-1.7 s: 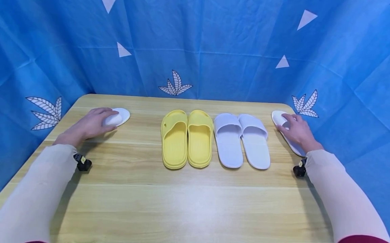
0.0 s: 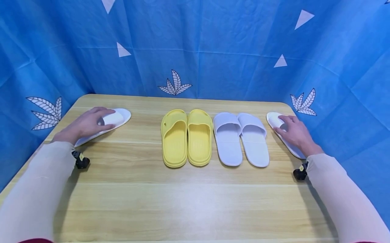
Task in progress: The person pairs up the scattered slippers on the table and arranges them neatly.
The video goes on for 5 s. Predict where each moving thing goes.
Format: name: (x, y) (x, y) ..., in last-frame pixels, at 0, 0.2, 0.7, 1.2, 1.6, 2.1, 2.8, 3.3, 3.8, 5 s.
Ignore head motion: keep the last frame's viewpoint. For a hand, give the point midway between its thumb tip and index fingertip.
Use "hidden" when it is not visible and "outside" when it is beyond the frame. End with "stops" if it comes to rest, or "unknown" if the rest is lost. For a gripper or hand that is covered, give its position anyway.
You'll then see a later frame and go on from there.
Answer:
white slipper: (104, 127) (103, 128) (104, 129) (107, 130) (108, 131) (105, 131) (105, 132) (105, 132) (107, 132) (109, 133)
white slipper: (286, 134) (287, 135) (289, 138) (289, 142) (290, 145) (288, 146) (282, 153) (271, 159) (260, 164) (222, 169)
right hand: (275, 122) (276, 122) (278, 125) (278, 129) (279, 133) (278, 135) (274, 143) (261, 153) (249, 159) (209, 169)

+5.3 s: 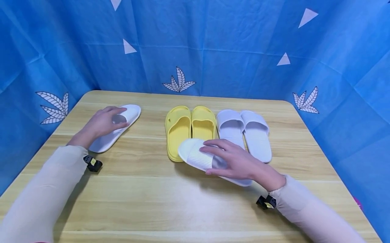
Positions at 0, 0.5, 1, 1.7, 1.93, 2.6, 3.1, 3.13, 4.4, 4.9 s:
white slipper: (215, 162) (196, 163) (183, 161) (169, 156) (165, 154) (157, 148) (152, 145) (152, 145) (147, 150) (148, 148)
right hand: (202, 163) (181, 162) (167, 158) (150, 148) (146, 144) (140, 136) (136, 131) (135, 131) (129, 134) (131, 131)

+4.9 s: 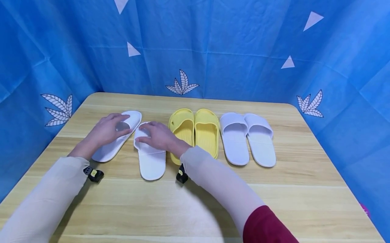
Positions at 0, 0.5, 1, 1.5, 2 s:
white slipper: (151, 151) (152, 146) (153, 140) (153, 137) (153, 136)
right hand: (134, 133) (136, 128) (139, 122) (140, 119) (140, 117)

